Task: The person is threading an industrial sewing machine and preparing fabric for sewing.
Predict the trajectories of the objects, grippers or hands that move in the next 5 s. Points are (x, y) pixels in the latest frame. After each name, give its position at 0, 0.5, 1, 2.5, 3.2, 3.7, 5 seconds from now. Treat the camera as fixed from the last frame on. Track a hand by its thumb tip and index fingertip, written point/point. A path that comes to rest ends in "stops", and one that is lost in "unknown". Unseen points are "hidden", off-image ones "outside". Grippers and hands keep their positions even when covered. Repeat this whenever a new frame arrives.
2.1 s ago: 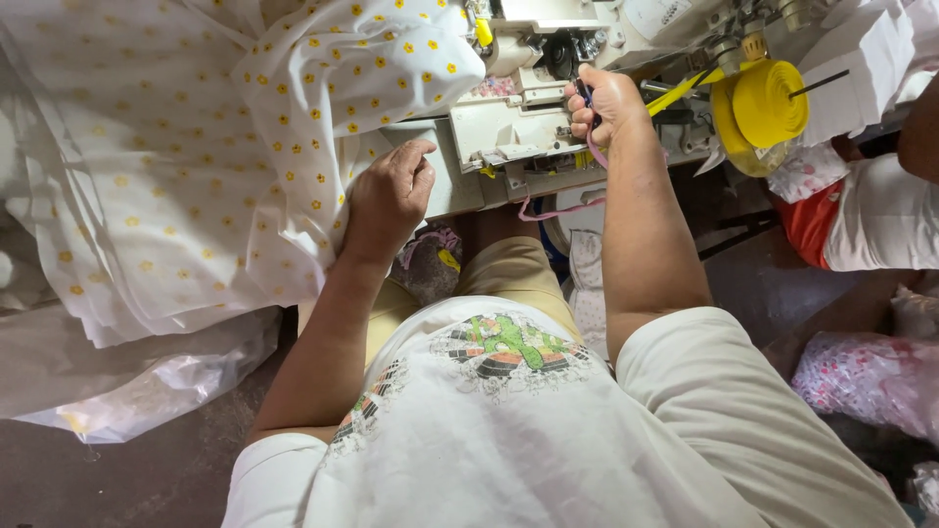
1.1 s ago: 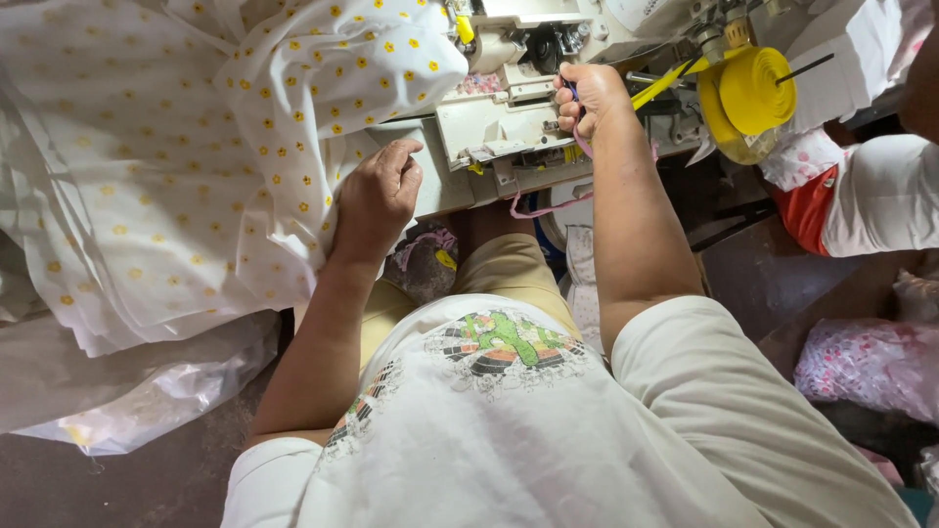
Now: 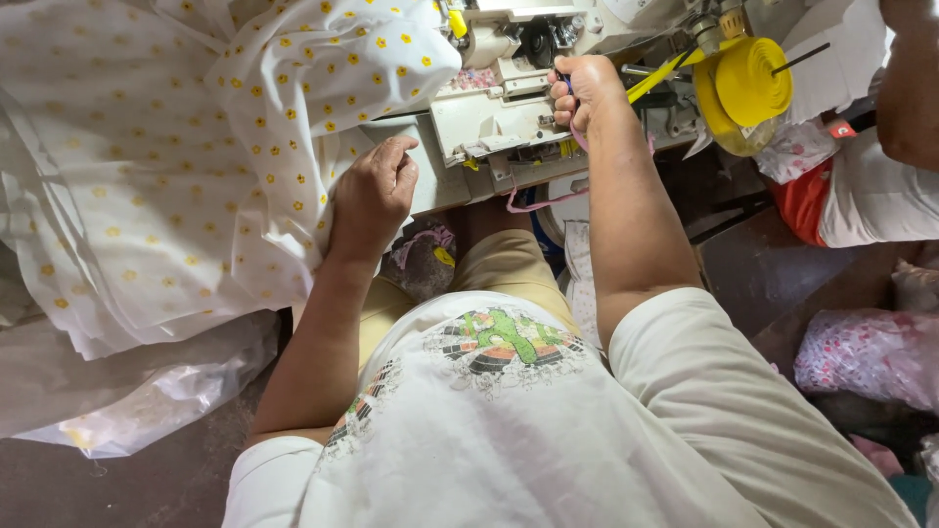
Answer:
blue-handled thread snips: (565, 84) (563, 82) (565, 82) (564, 81) (583, 73) (717, 117) (749, 111)
left hand: (407, 166)/(414, 145) (406, 166)/(413, 145) (405, 166)/(414, 145) (408, 166)/(417, 145) (408, 167)/(410, 147) (390, 165)/(399, 147) (388, 160)/(393, 144)
right hand: (558, 62)/(553, 78) (558, 62)/(551, 80) (560, 59)/(553, 75) (559, 65)/(551, 77) (559, 49)/(553, 68) (683, 152)/(671, 164) (678, 194)/(678, 185)

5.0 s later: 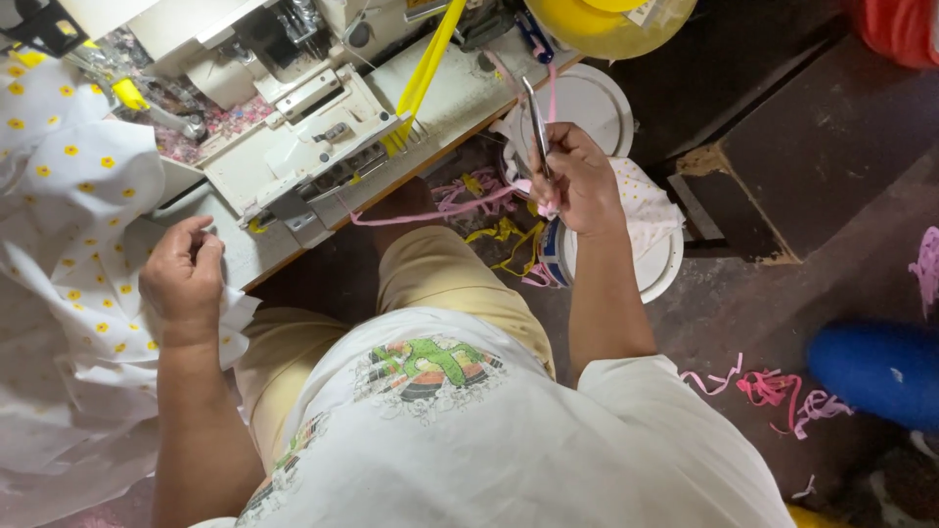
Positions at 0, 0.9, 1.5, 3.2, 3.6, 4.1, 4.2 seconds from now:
blue-handled thread snips: (534, 37) (534, 37) (521, 19) hidden hidden (861, 489) (833, 470)
metal tweezers: (537, 129) (653, 105) (419, 94) (498, 289) (488, 285) (513, 261) hidden
left hand: (208, 240)/(209, 221) (524, 202)/(538, 170) (457, 128)/(470, 130) (505, 270)/(504, 272) (445, 276)/(485, 229) (486, 220)/(516, 236) (492, 219)/(523, 231)
right hand: (545, 159)/(543, 146) (627, 129)/(630, 116) (492, 61)/(510, 21) unknown

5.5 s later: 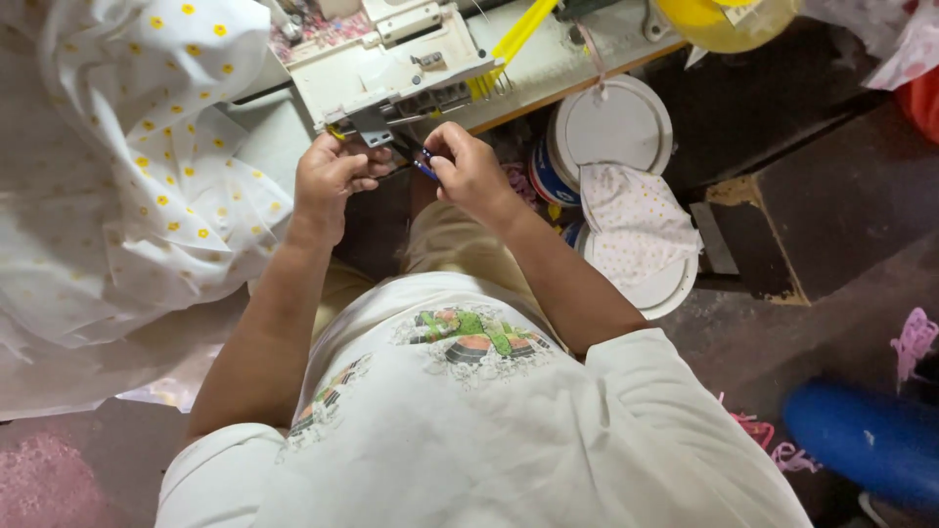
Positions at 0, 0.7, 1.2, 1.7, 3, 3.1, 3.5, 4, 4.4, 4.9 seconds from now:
metal tweezers: hidden hidden (547, 149) hidden (473, 45) (458, 31) (465, 17) outside outside outside
left hand: (365, 157)/(367, 141) (348, 159)/(357, 151) (455, 174)/(461, 169) (509, 213)/(511, 211) (453, 200)/(469, 182) (429, 195)/(443, 178) (277, 150)/(284, 135) stops
right hand: (436, 160)/(427, 149) (503, 159)/(497, 158) (551, 173)/(558, 153) (582, 348)/(590, 339) (490, 78)/(478, 42) (486, 67)/(473, 29) (502, 49)/(458, 9) (504, 5)/outside outside/(485, 1) outside

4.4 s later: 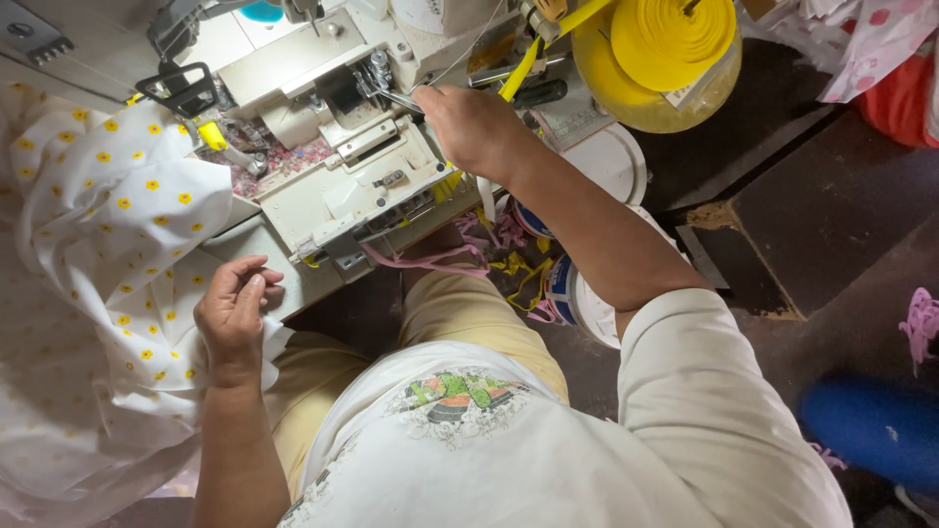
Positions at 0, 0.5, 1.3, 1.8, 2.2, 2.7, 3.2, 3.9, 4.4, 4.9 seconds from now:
metal tweezers: (399, 100) (402, 91) (394, 96) (380, 197) (408, 221) (416, 226) (416, 221) (408, 124) (403, 115) (396, 103)
left hand: (256, 279)/(264, 262) (254, 280)/(262, 262) (268, 244)/(277, 227) (418, 197)/(451, 178) (418, 210)/(460, 220) (426, 212)/(463, 223) (427, 207)/(466, 217) (284, 258)/(295, 246) (240, 282)/(257, 274) (238, 283)/(254, 274)
right hand: (440, 113)/(433, 115) (441, 108)/(426, 112) (448, 110)/(417, 99) (431, 227)/(429, 203) (446, 182)/(436, 167) (493, 152)/(474, 138) (529, 153)/(499, 131) (433, 142)/(416, 118) (426, 128)/(410, 109) (421, 126)/(414, 109)

